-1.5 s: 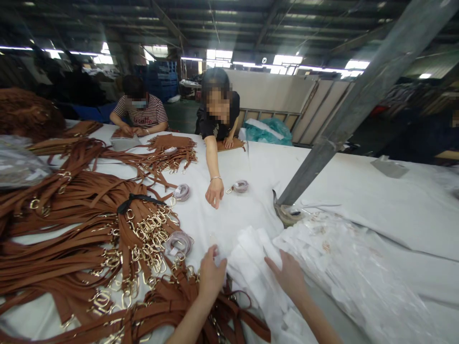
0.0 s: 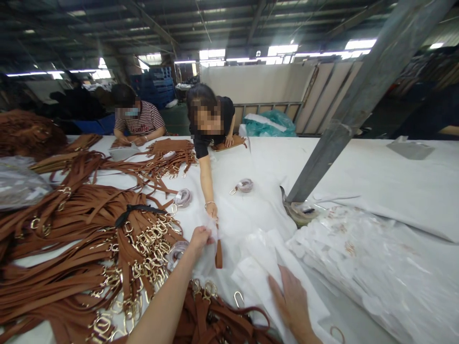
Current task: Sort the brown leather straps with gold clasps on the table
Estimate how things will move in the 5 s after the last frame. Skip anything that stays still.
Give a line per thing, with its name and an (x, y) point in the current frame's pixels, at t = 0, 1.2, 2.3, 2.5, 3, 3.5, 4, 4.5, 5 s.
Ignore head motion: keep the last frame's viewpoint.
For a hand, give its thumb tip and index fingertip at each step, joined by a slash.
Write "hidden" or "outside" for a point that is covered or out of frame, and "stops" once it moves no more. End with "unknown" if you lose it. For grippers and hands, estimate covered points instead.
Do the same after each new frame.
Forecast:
translucent white wrapping strip: (214, 232) (167, 241) (141, 272) stops
short brown loop strap with gold clasp: hidden (235, 323) (249, 339) (242, 329) (233, 221) (228, 166) stops
short brown loop strap with gold clasp: hidden (268, 340) (268, 340) (268, 340) (268, 340) (218, 312) (239, 305) (237, 321) (193, 216)
left hand: (212, 225)/(213, 229) (161, 227)/(157, 223) outside outside outside/(199, 340) outside outside outside outside
right hand: (272, 277)/(278, 267) (268, 277)/(283, 258) (245, 306)/(237, 319) (234, 315)/(234, 317) unknown

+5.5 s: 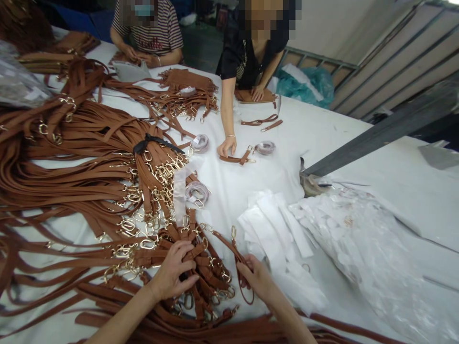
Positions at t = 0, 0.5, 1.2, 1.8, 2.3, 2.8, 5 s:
short brown loop strap with gold clasp: (240, 265) (254, 159) (253, 163) (253, 163) hidden hidden hidden
left hand: (193, 273)/(194, 270) (213, 283)/(219, 251) (180, 282)/(183, 281) (180, 280)/(183, 279) unknown
right hand: (242, 262)/(243, 266) (256, 161)/(263, 158) (221, 245)/(220, 254) (203, 259)/(207, 254) unknown

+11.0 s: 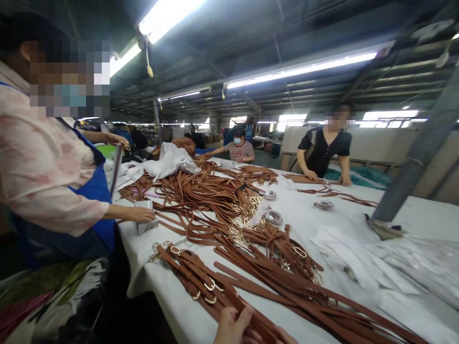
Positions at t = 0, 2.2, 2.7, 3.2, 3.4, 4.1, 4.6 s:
long brown strap with gold buckle: (247, 332) outside outside outside outside outside outside
left hand: (251, 303)/(251, 316) (205, 327)/(215, 326) outside/(203, 342) outside outside outside outside

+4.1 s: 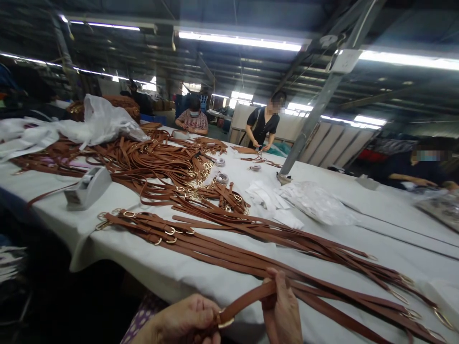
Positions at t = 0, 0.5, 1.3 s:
long brown strap with gold buckle: (238, 306) (242, 316) (245, 309)
left hand: (213, 308)/(224, 326) (237, 323)/outside (239, 311)/(230, 327)
right hand: (277, 269)/(267, 269) (237, 292)/(243, 317) (242, 287)/(247, 324)

